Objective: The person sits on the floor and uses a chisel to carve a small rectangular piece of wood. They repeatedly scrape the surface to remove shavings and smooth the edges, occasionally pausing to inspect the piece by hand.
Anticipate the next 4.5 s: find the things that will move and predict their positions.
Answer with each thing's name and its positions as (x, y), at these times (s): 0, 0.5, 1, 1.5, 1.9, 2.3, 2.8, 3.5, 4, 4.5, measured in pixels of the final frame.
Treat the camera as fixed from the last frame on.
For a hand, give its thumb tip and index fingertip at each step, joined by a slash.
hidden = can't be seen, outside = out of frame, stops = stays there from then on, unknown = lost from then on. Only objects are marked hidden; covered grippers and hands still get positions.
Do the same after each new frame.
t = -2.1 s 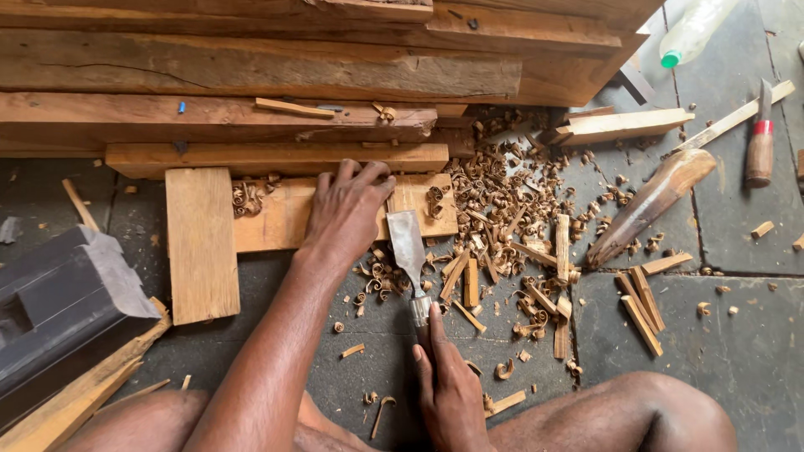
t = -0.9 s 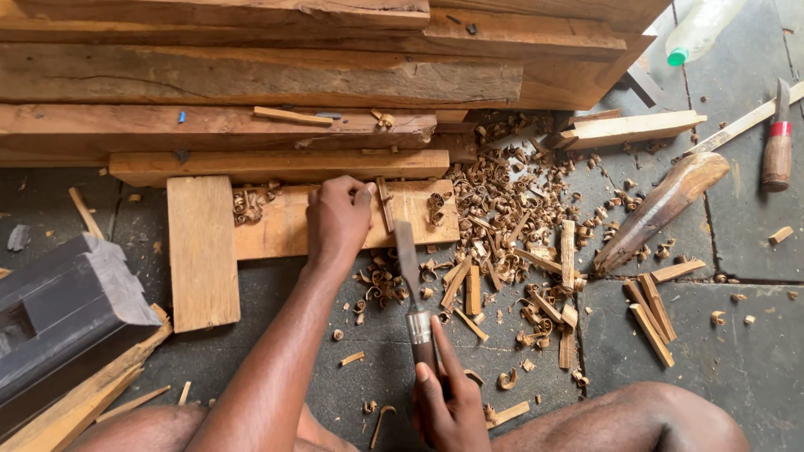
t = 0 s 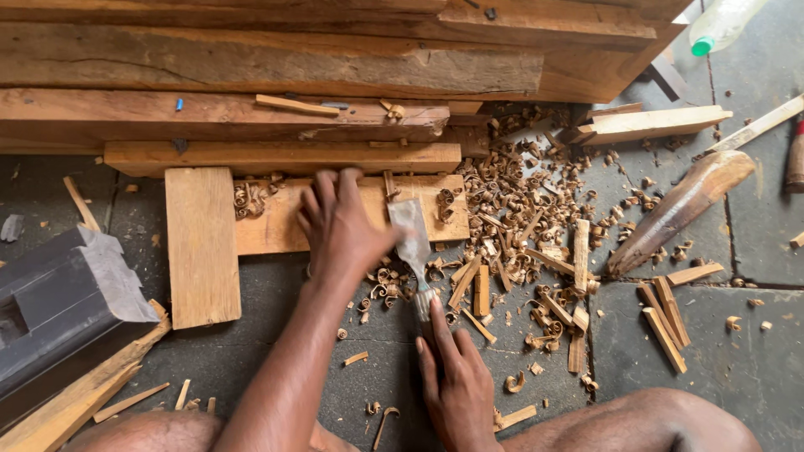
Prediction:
wide steel chisel with dark wooden handle: (422, 286) (405, 296) (406, 288) (405, 278) (412, 274) (407, 294) (410, 303) (411, 281) (408, 273) (409, 291)
left hand: (399, 239)/(353, 176) (396, 197)/(336, 151) (238, 109)/(167, 55) (223, 94)/(158, 49) (238, 93)/(171, 46) (385, 159)/(381, 163) (388, 195)/(397, 184) (409, 240)/(350, 200) (401, 220)/(358, 208) (406, 238)/(357, 200)
right hand: (423, 346)/(439, 299) (400, 345)/(418, 300) (400, 348)/(420, 300) (401, 343)/(421, 294) (406, 333)/(426, 282) (406, 353)/(423, 301) (406, 357)/(425, 304) (408, 337)/(426, 287) (403, 326)/(418, 276) (408, 370)/(427, 316)

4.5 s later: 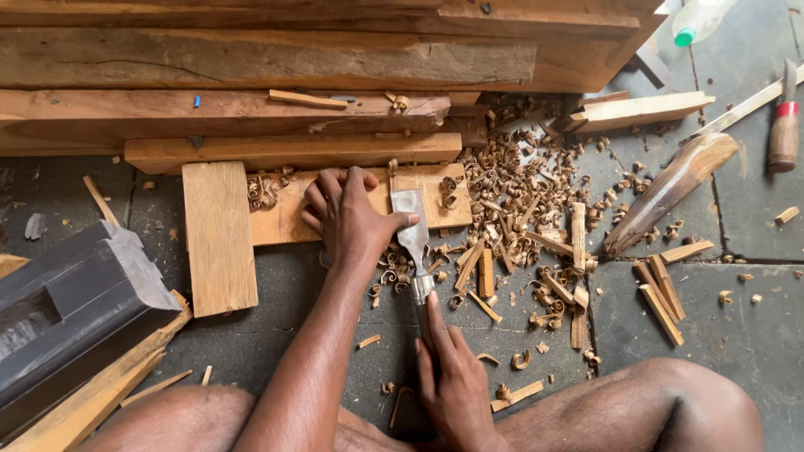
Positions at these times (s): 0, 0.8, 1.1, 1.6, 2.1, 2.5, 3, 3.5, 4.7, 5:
wide steel chisel with dark wooden handle: (421, 271) (416, 264) (415, 256) (415, 260) (400, 225) (456, 264) (424, 277) (422, 265) (474, 251) (473, 263)
left hand: (416, 222)/(369, 187) (409, 217)/(365, 186) (408, 208)/(367, 197) (407, 188)/(358, 154) (258, 18)/(221, 12) (339, 102)/(333, 91) (362, 211)/(386, 199) (414, 220)/(363, 180) (407, 190)/(379, 176) (398, 189)/(389, 178)
right hand: (422, 345)/(439, 293) (417, 332)/(432, 284) (415, 323)/(428, 274) (413, 328)/(428, 280) (398, 293)/(417, 243) (437, 332)/(471, 283) (421, 345)/(439, 299) (418, 330)/(436, 281) (470, 312)/(496, 264) (465, 329)/(490, 282)

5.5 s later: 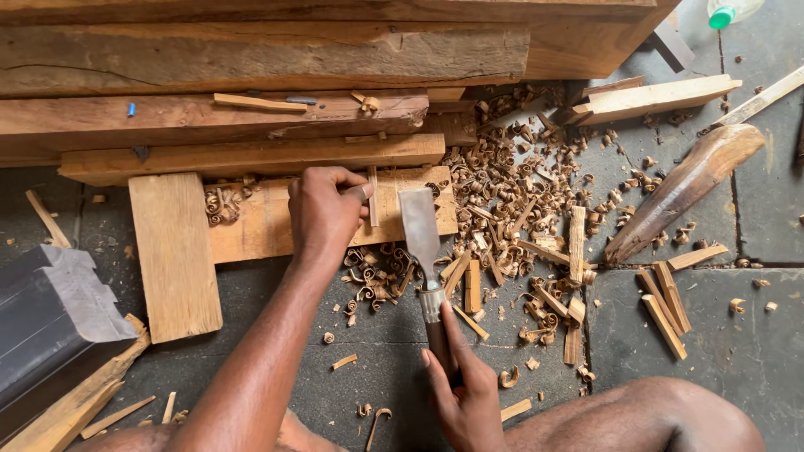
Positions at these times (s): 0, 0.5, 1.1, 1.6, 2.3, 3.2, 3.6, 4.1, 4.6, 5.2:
wide steel chisel with dark wooden handle: (431, 284) (451, 273) (425, 270) (507, 274) (422, 311) (407, 301) (388, 250) (433, 306) (410, 313) (410, 303)
small thin rectangular wooden peg: (373, 196) (369, 201) (356, 204) (371, 198) (376, 197) (375, 196) (369, 197) (362, 198) (373, 195) (378, 193)
left hand: (367, 187)/(364, 185) (355, 195)/(371, 177) (358, 206)/(349, 195) (368, 201)/(360, 194) (381, 203)/(356, 202) (399, 249)/(327, 179) (387, 187)/(323, 165) (343, 216)/(371, 202) (366, 229)/(368, 206) (407, 243)/(327, 169)
right hand: (427, 355)/(451, 302) (442, 347)/(468, 293) (438, 344)/(452, 299) (484, 356)/(530, 304) (422, 383)/(443, 314) (403, 358)/(431, 301) (378, 309)/(413, 256) (425, 376)/(455, 309) (408, 376)/(430, 311) (407, 357)/(433, 300)

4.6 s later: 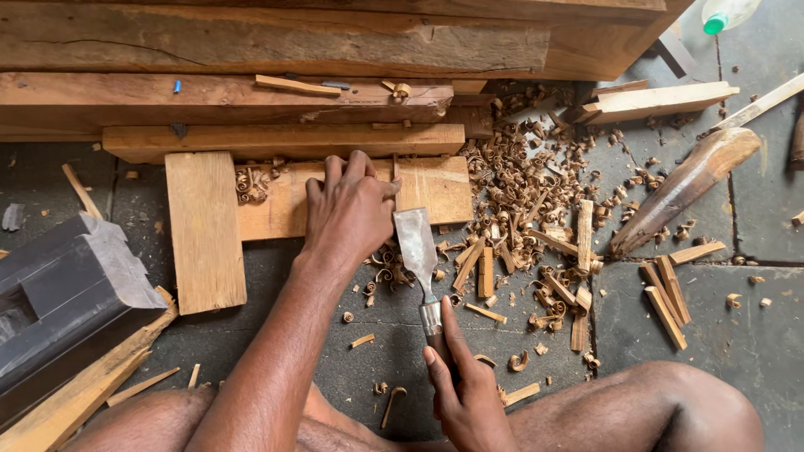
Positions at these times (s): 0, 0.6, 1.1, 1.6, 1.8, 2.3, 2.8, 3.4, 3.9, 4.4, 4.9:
wide steel chisel with dark wooden handle: (428, 296) (427, 288) (410, 236) (467, 289) (467, 286) (472, 280) (446, 288) (433, 294) (432, 292) (417, 271) (403, 236)
left hand: (388, 216)/(390, 195) (426, 231)/(354, 158) (409, 176)/(343, 153) (411, 189)/(389, 179) (396, 196)/(389, 188) (402, 187)/(383, 191) (397, 184)/(390, 190) (402, 185)/(371, 188) (419, 235)/(361, 189) (413, 211)/(379, 213) (353, 195)/(339, 171)
right hand: (426, 356)/(447, 296) (424, 338)/(449, 287) (397, 284)/(428, 238) (459, 345)/(487, 292) (459, 336)/(485, 288) (463, 331)/(488, 282) (443, 346)/(464, 287) (434, 345)/(450, 289) (430, 338)/(446, 279) (414, 314)/(432, 259) (395, 284)/(423, 238)

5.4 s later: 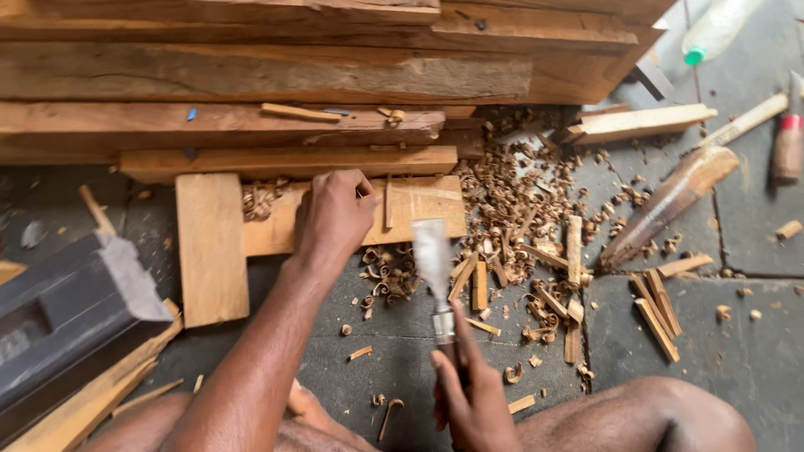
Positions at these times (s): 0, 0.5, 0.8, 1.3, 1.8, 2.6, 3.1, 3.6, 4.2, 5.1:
wide steel chisel with dark wooden handle: (442, 306) (422, 315) (419, 318) (405, 287) (405, 263) (470, 297) (467, 299) (466, 300) (467, 301) (431, 307)
small thin rectangular wooden peg: (388, 202) (397, 206) (396, 206) (396, 206) (397, 210) (398, 215) (400, 213) (400, 216) (398, 224) (398, 207)
left hand: (365, 206)/(363, 203) (398, 210)/(383, 217) (412, 230)/(377, 216) (409, 238)/(372, 234) (383, 207)/(373, 191) (385, 219)/(383, 206) (374, 208)/(381, 201) (385, 219)/(384, 214) (400, 220)/(380, 225) (399, 208)/(384, 208)
right hand: (431, 358)/(457, 303) (419, 359)/(436, 304) (414, 355)/(431, 303) (398, 322)/(416, 276) (400, 291)/(421, 250) (462, 340)/(481, 295) (460, 340)/(478, 293) (459, 340)/(477, 294) (460, 338)/(479, 295) (427, 349)/(437, 297)

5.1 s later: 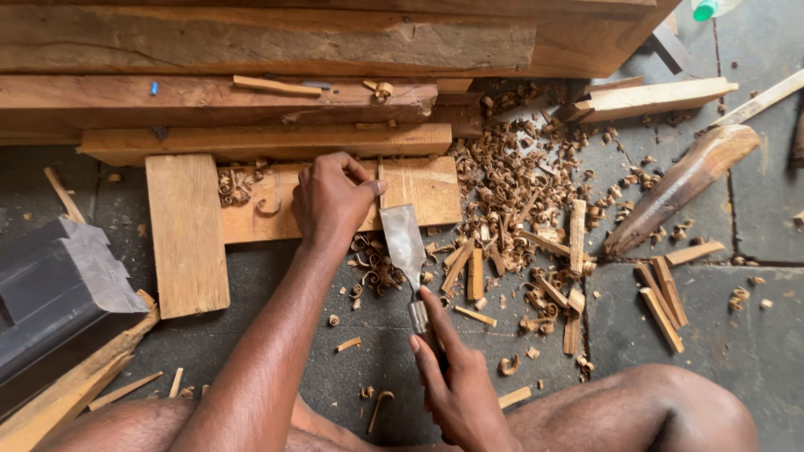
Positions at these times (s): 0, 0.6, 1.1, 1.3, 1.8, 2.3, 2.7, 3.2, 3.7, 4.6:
wide steel chisel with dark wooden handle: (417, 295) (407, 296) (396, 283) (395, 276) (382, 234) (462, 291) (453, 276) (402, 276) (383, 274) (390, 275)
left hand: (383, 186)/(365, 186) (405, 242)/(351, 191) (400, 222)/(364, 220) (399, 212)/(366, 212) (386, 179)/(357, 185) (332, 173)/(379, 162) (365, 183)/(364, 186) (376, 174)/(352, 182) (385, 185)/(351, 179) (395, 220)/(342, 183)
right hand: (413, 342)/(425, 284) (398, 339)/(416, 287) (389, 321)/(404, 269) (386, 312)/(404, 261) (373, 278)/(394, 231) (448, 328)/(473, 285) (444, 323)/(467, 272) (399, 321)/(421, 264) (376, 317)/(398, 264) (385, 314)/(407, 263)

